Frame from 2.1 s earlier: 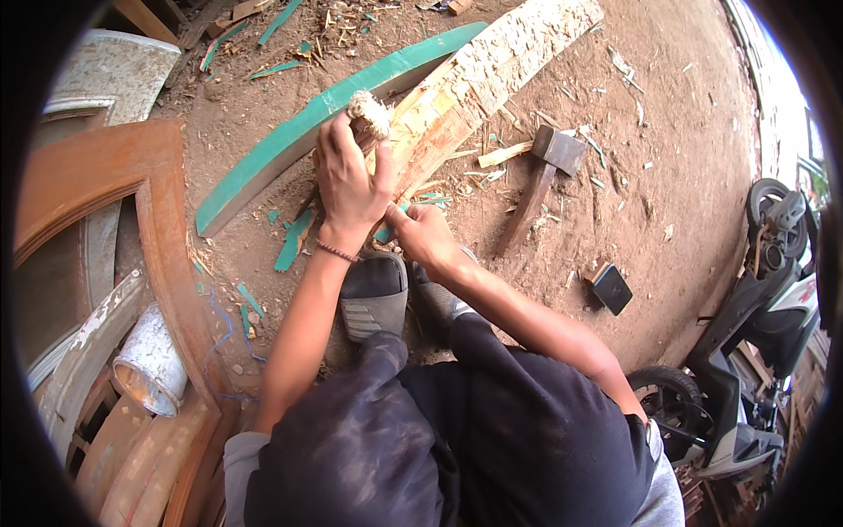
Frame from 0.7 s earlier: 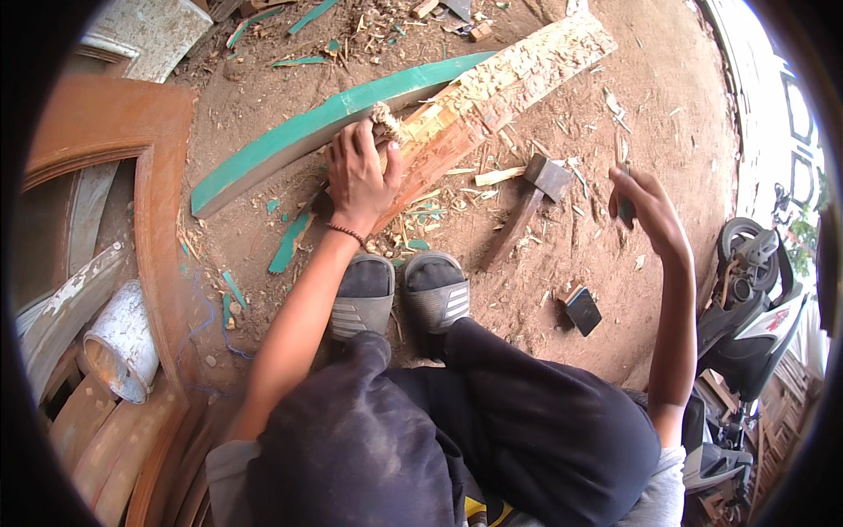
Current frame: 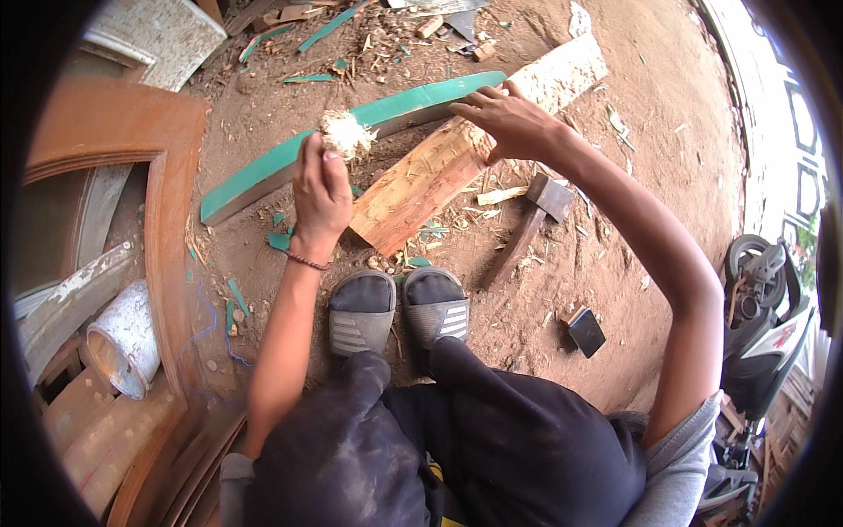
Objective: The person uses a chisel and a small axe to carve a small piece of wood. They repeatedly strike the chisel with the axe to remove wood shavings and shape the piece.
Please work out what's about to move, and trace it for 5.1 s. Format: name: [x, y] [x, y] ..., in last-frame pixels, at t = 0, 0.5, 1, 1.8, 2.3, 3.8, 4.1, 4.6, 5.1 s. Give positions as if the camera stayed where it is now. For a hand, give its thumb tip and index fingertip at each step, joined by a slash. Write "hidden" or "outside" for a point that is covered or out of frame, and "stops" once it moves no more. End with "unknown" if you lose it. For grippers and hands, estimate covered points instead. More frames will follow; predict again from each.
chisel with frayed wooden handle: [339, 148] [307, 165] [295, 175] [250, 174] [268, 178] [405, 179] [408, 181] [359, 135] [351, 213]
partly stripped curved wooden beam: [477, 138] [470, 139] [471, 138] [483, 133] [487, 152] [512, 157] [514, 159] [492, 168] [492, 168]
small axe: [533, 220] [533, 220] [533, 220] [533, 220] [533, 220] [566, 246] [581, 235] [810, 298] [527, 195]
left hand: [331, 148]/[331, 153] [291, 171]/[301, 161] [276, 178]/[290, 168] [225, 178]/[254, 174] [240, 183]/[269, 170] [451, 188]/[437, 155] [435, 173]/[433, 162] [397, 147]/[374, 125] [388, 213]/[376, 159]
right hand: [487, 155]/[448, 103] [477, 92]/[476, 90] [468, 154]/[448, 103] [486, 165]/[497, 150] [507, 194]/[511, 183] [541, 251]/[552, 257] [546, 239]/[547, 246] [785, 281]/[767, 269] [507, 209]/[511, 217]

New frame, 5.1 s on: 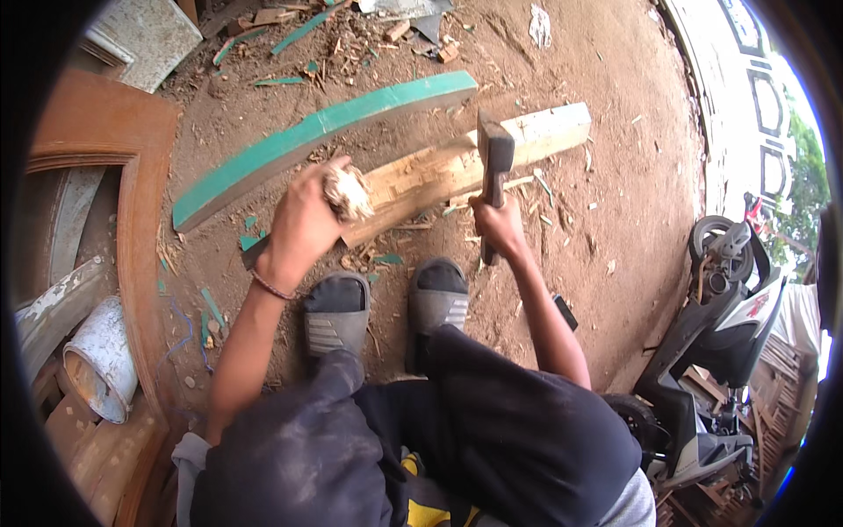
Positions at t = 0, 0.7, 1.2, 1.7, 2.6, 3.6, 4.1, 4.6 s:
chisel with frayed wooden handle: [323, 211] [330, 212] [327, 210] [290, 245] [235, 264] [464, 184] [468, 99] [468, 80]
partly stripped curved wooden beam: [454, 166] [453, 164] [453, 164] [435, 166] [373, 193] [406, 186] stops
small axe: [494, 182] [621, 164] [527, 164] [541, 201] [517, 252] [520, 251] [523, 248] [571, 241]
left hand: [358, 210]/[346, 157] [349, 193]/[359, 168] [350, 190]/[356, 167] [320, 228]/[315, 206] [280, 272]/[267, 248] [513, 179]/[484, 181] [507, 70]/[486, 78] [495, 56]/[481, 65]
right hand: [473, 201]/[477, 209] [583, 168]/[580, 168] [504, 177]/[505, 187] [519, 213]/[523, 225] [503, 259]/[504, 265] [507, 261]/[507, 266] [522, 256]/[516, 257] [566, 253]/[568, 255]

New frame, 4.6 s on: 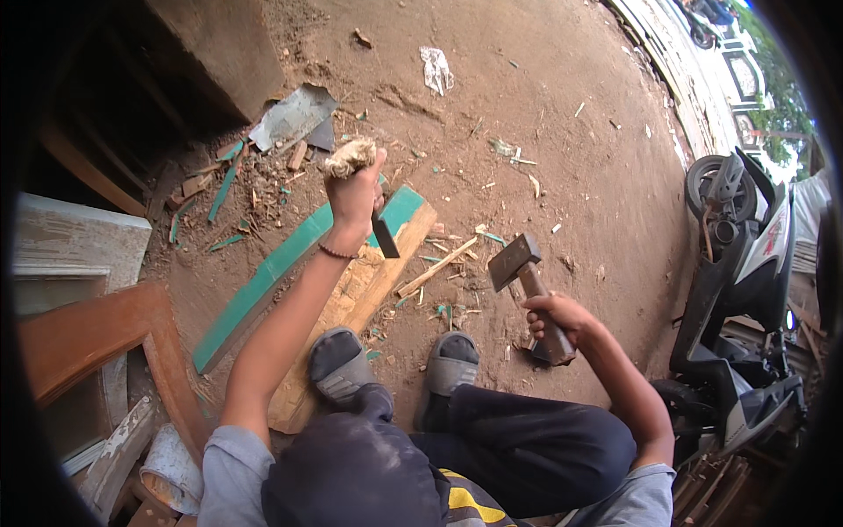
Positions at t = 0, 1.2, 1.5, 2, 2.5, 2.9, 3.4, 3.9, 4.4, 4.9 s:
chisel with frayed wooden handle: [366, 192] [349, 180] [343, 184] [340, 183] [350, 178] [345, 188] [347, 188] [356, 193] [355, 197] [367, 196]
small axe: [532, 287] [446, 109] [403, 175] [437, 226] [442, 3] [253, 180] [241, 181] [228, 202] [236, 196] [242, 208]
left hand: [384, 152]/[371, 172] [361, 145]/[364, 155] [352, 151]/[350, 159] [349, 153]/[353, 158] [362, 147]/[360, 151] [349, 149]/[344, 152] [345, 151]/[344, 153] [354, 156]/[354, 152] [346, 153]/[349, 156] [369, 156]/[368, 152]
right hand: [526, 305]/[532, 303] [467, 97]/[477, 127] [474, 144]/[480, 171] [476, 223]/[468, 229] [420, 22]/[446, 26] [329, 164]/[360, 147] [332, 162]/[362, 144] [337, 171]/[362, 161] [357, 166]/[383, 156] [368, 180]/[392, 173]

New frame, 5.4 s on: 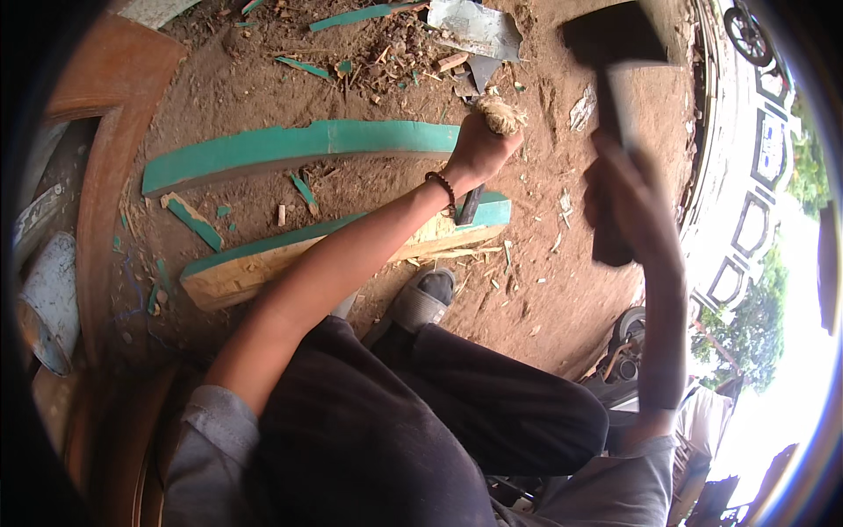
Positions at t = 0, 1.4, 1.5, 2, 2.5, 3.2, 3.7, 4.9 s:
chisel with frayed wooden handle: [487, 149] [506, 194] [492, 168] [486, 158] [479, 189] [471, 189] [475, 194] [465, 191]
small axe: [613, 116] [611, 203] [671, 227] [531, 284] [497, 281] stops
left hand: [519, 132]/[510, 148] [527, 201]/[528, 188] [520, 173]/[525, 163] [523, 134]/[508, 148] [510, 164]/[490, 182] [501, 167]/[478, 187] [505, 171]/[482, 189] [491, 166]/[474, 184]
right hand: [591, 143]/[592, 147] [614, 260]/[590, 253] [663, 275]/[638, 262] [513, 300]/[516, 302] [491, 351]/[504, 337] [458, 375]/[482, 354] [478, 381]/[502, 364] [459, 376]/[482, 356]

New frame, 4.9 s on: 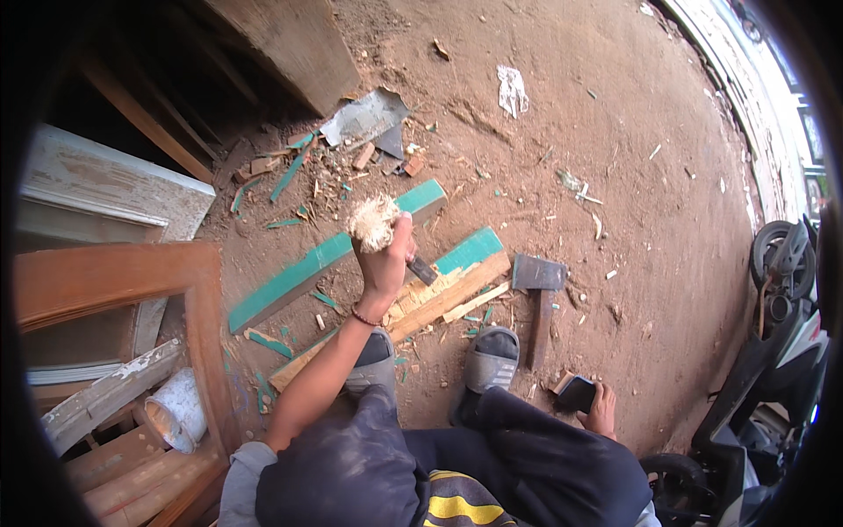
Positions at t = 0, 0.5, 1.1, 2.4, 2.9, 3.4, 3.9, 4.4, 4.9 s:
black smartphone: [577, 394] [572, 393] [570, 393] [597, 400] stops
left hand: [405, 214]/[399, 236] [408, 217]/[402, 238] [408, 218]/[403, 234] [420, 216]/[417, 231] stops
right hand: [580, 414]/[597, 383] [572, 412]/[591, 382] [568, 412]/[589, 381] [529, 315]/[547, 310] [527, 316]/[548, 309] [528, 317]/[548, 309] [533, 312]/[549, 310] [538, 311]/[541, 305] [528, 312]/[533, 310]

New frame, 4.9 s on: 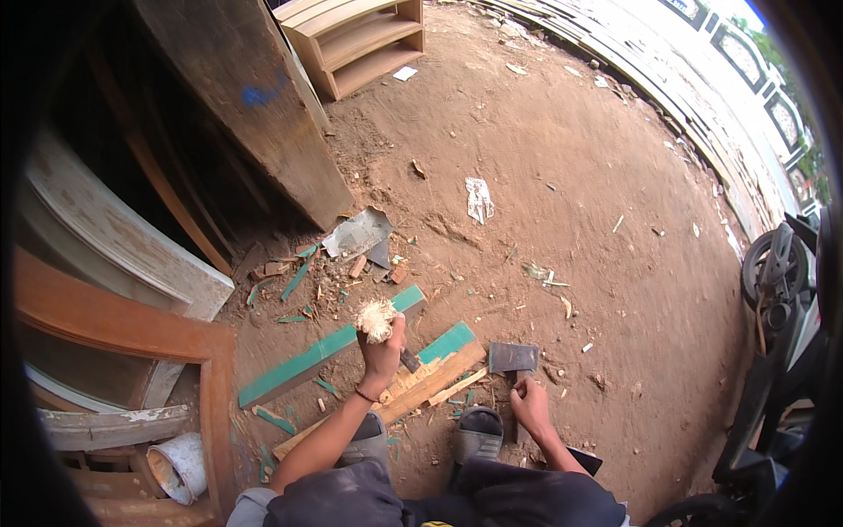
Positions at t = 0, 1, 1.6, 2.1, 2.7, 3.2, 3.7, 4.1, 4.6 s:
black smartphone: [586, 461] [586, 461] [586, 461] [586, 461] [562, 458] stops
right hand: [509, 393]/[515, 391] [510, 396]/[525, 386] [511, 397]/[526, 388] [547, 430]/[565, 420] [570, 468]/[580, 452] [572, 468]/[581, 451] [566, 480]/[583, 451] stops

